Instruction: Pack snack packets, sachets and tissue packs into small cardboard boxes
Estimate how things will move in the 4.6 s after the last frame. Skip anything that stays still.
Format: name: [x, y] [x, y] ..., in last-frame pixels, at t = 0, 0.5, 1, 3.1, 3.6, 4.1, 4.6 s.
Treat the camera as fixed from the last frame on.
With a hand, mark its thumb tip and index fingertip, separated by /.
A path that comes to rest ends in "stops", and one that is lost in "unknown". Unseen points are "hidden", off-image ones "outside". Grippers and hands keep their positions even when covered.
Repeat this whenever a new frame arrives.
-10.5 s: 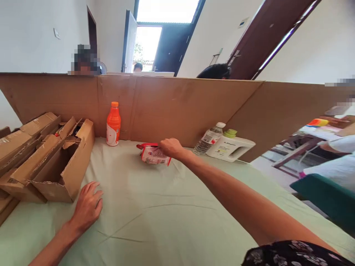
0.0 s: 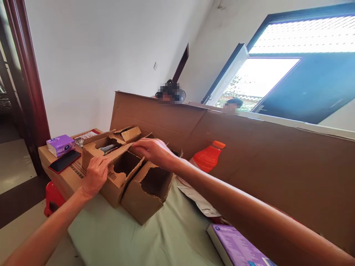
red and orange printed snack bag: [260, 209] [254, 203] stops
bunch of white printed sachets: [108, 148] [106, 147] [105, 147] outside [307, 253] hidden hidden
bunch of white and brown sachets: hidden hidden hidden hidden hidden [110, 145] [106, 139]
left hand: [105, 164]/[112, 160] [106, 165]/[114, 161] [107, 166]/[114, 162] [152, 255]/outside [177, 255]/[182, 263] [184, 251]/[180, 245] unknown

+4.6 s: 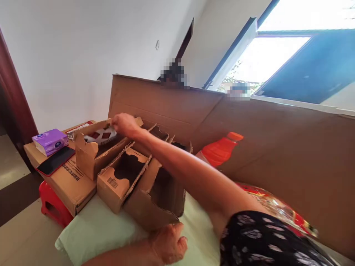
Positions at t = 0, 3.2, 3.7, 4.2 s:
large red snack packet: hidden hidden [129, 123] [193, 109]
bunch of white and brown sachets: [101, 135] [278, 223] stops
right hand: [116, 126]/[113, 129] [125, 129]/[126, 125] [135, 111]/[132, 114] [220, 104]/[205, 107]

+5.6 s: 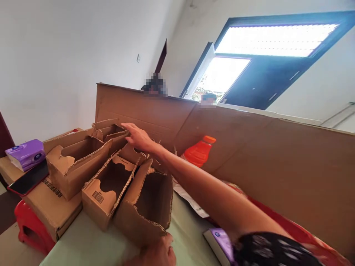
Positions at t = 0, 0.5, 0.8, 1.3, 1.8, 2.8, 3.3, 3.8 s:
open cardboard box with torn rim: [147, 207] [147, 207] [147, 207] [147, 207] [147, 207] [172, 202] outside outside
small cardboard box with lid flap: [111, 134] [112, 135] [110, 133] [307, 172] stops
right hand: [130, 139]/[122, 128] [128, 144]/[121, 144] [125, 136]/[119, 135] [154, 139]/[148, 136] outside outside outside outside

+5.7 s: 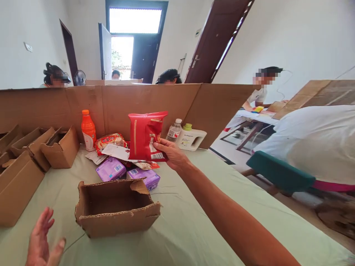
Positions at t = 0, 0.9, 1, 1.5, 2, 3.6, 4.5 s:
open cardboard box with torn rim: [116, 209] [116, 209] [116, 209] [119, 209] [122, 208] [126, 212] [117, 206]
large red snack packet: [148, 136] [79, 183] [112, 154] [125, 180] [118, 215] [128, 209] [119, 211]
flat white sachet: hidden hidden hidden hidden hidden [124, 190] [114, 201]
left hand: [59, 229]/[42, 208] [87, 208]/[68, 177] [94, 215]/[68, 174] [99, 229]/[108, 231] [100, 233]/[110, 234] [100, 235]/[116, 221] [102, 240]/[114, 212]
right hand: [150, 144]/[151, 143] [99, 216]/[100, 182] [119, 184]/[123, 167] [141, 193]/[141, 187] [130, 218]/[124, 213] [141, 177]/[143, 188] [127, 204]/[124, 210]

